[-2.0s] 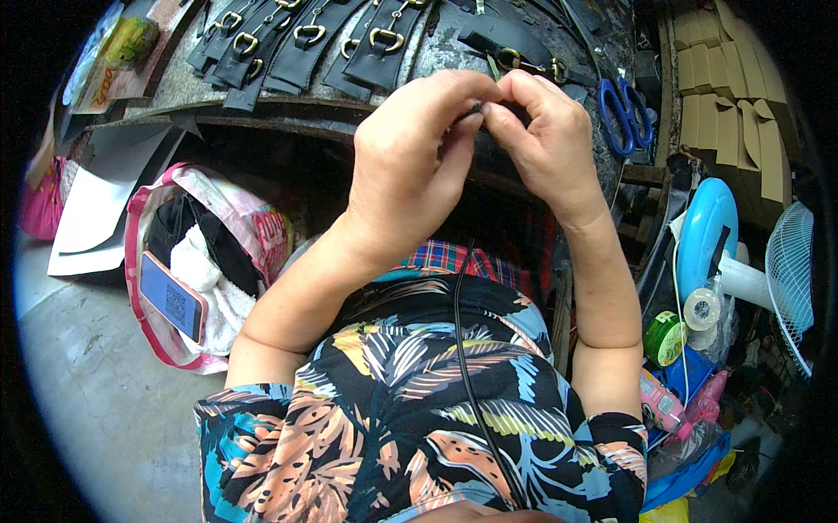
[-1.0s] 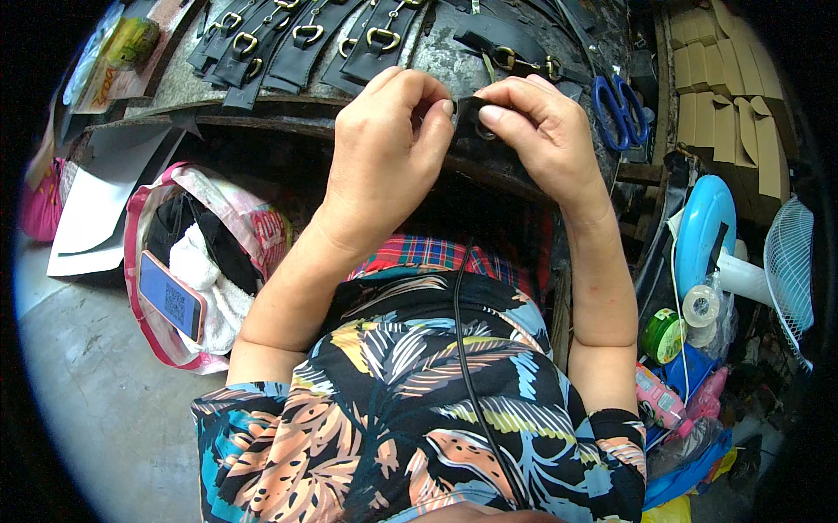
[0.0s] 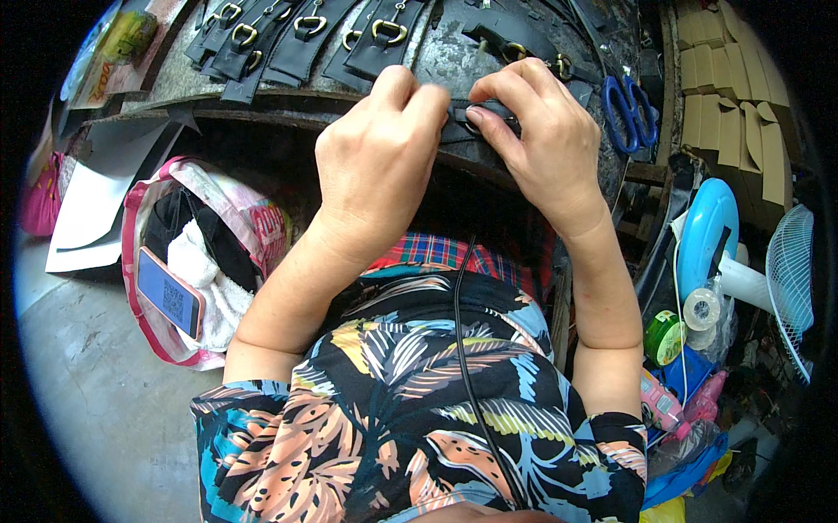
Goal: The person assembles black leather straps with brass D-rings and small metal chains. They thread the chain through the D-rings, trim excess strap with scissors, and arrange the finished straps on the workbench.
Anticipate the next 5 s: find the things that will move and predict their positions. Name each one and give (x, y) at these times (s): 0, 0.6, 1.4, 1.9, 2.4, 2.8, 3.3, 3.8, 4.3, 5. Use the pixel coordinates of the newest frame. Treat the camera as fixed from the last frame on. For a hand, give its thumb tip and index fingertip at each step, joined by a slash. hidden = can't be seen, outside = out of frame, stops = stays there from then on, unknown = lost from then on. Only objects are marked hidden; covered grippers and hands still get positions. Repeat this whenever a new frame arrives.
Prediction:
black leather strap with brass horsebit buckle: (474, 120) (470, 126) (481, 122) (474, 120) (479, 122) (506, 125) (514, 126) (553, 125) (547, 118) (542, 133)
left hand: (437, 118)/(439, 93) (440, 128)/(458, 97) (432, 139)/(453, 118) (443, 128)/(450, 88) (437, 132)/(451, 106) (446, 120)/(442, 116) (469, 136)/(480, 126) (548, 129)/(563, 105) (541, 125)/(544, 107) (552, 125)/(533, 124)
right hand: (471, 115)/(483, 100) (480, 120)/(477, 107) (475, 112)/(482, 99) (473, 124)/(478, 115) (476, 126)/(479, 117) (582, 113)/(583, 105) (554, 143)/(570, 132) (567, 128)/(567, 103) (586, 112)/(569, 111) (568, 118)/(557, 123)

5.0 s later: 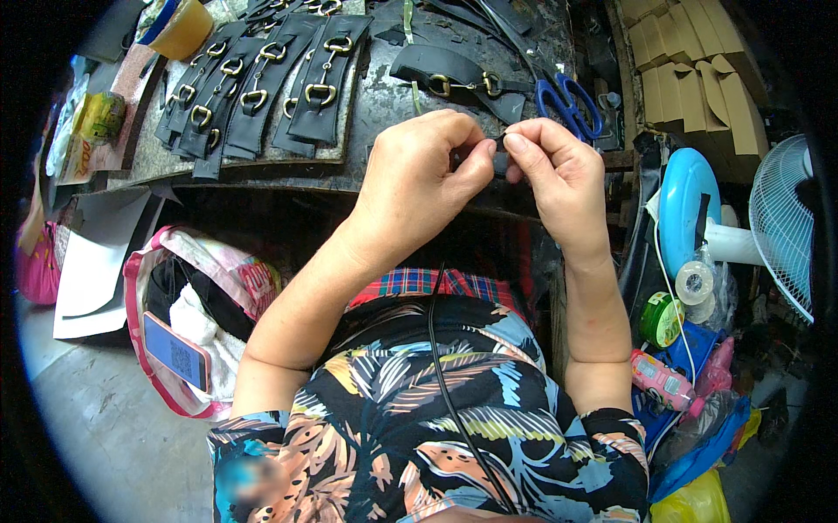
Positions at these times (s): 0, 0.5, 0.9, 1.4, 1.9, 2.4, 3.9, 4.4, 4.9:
black leather strap with brass horsebit buckle: (484, 154) (496, 149) (450, 154) (450, 154) (450, 154) (450, 154) (450, 154) (450, 154) (483, 149)
blue glue jar lid: (158, 22) (158, 22) (158, 22) (177, 4) outside hidden hidden hidden (170, 7)
left hand: (490, 145)/(473, 148) (493, 157)/(478, 147) (352, 79)/(329, 69) outside outside/(177, 3) outside outside unknown
right hand: (506, 133)/(498, 141) (527, 133)/(534, 134) (558, 93)/(561, 73) (356, 11)/outside (194, 31)/outside outside outside (546, 169)/(540, 130) (525, 166)/(529, 123)

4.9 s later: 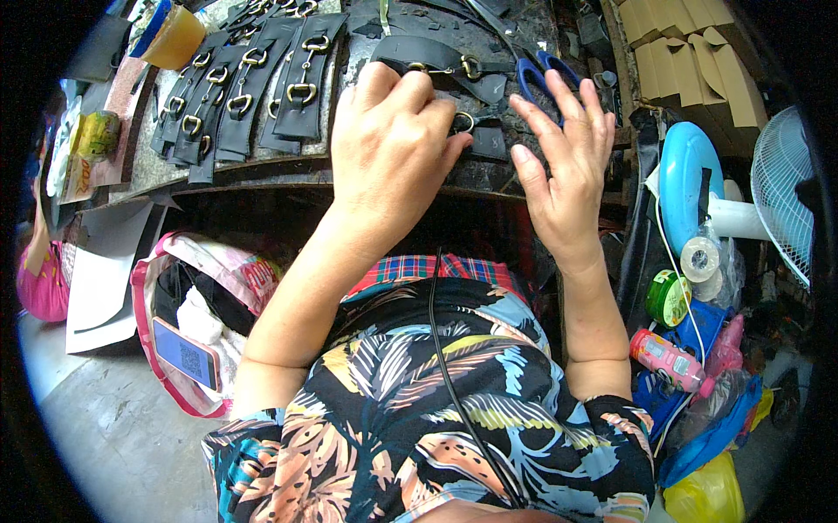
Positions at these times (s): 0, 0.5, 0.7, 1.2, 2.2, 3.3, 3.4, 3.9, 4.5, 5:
black leather strap with brass horsebit buckle: (469, 133) (471, 133) (473, 134) (475, 141) (469, 141) (472, 143) (472, 143) (451, 145) (433, 138) (433, 138)
left hand: (455, 142)/(443, 118) (459, 143)/(449, 125) (459, 140)/(449, 127) (461, 161)/(457, 143) (454, 157)/(443, 151) (455, 169)/(447, 155) (456, 171)/(449, 153) (449, 166)/(443, 123) (399, 107)/(389, 72) (418, 82)/(420, 58)
right hand: (513, 147)/(514, 103) (500, 142)/(493, 109) (497, 141)/(498, 107) (503, 169)/(499, 133) (487, 202)/(475, 170) (530, 168)/(536, 149) (533, 166)/(538, 144) (494, 158)/(489, 83) (542, 104)/(553, 42) (505, 69)/(482, 29)

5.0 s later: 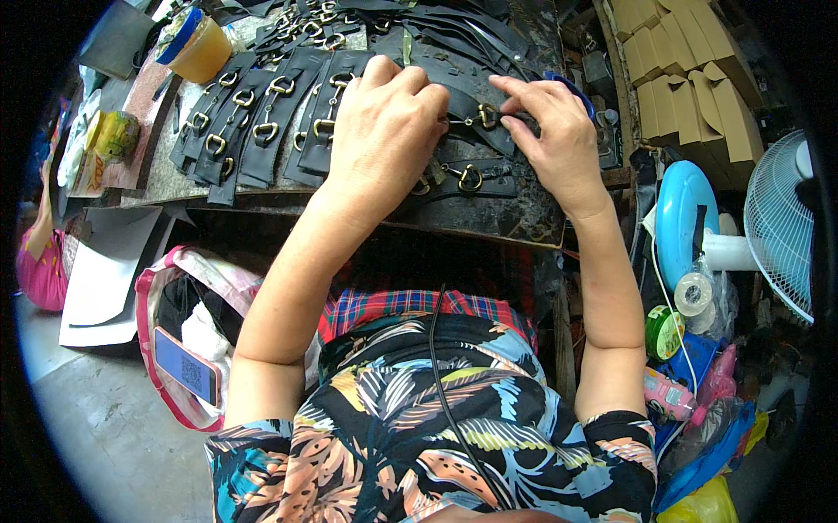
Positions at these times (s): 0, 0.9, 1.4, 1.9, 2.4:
black leather strap with brass horsebit buckle: (465, 115) (483, 119) (499, 128) (493, 126) (452, 107)
left hand: (435, 126)/(439, 103) (427, 99)/(436, 70) (455, 126)/(450, 109) (429, 107)/(436, 94) (401, 81)/(402, 71)
right hand: (515, 116)/(498, 77) (522, 109)/(515, 73) (542, 128)/(539, 83) (543, 132)/(544, 80) (495, 112)/(480, 76)

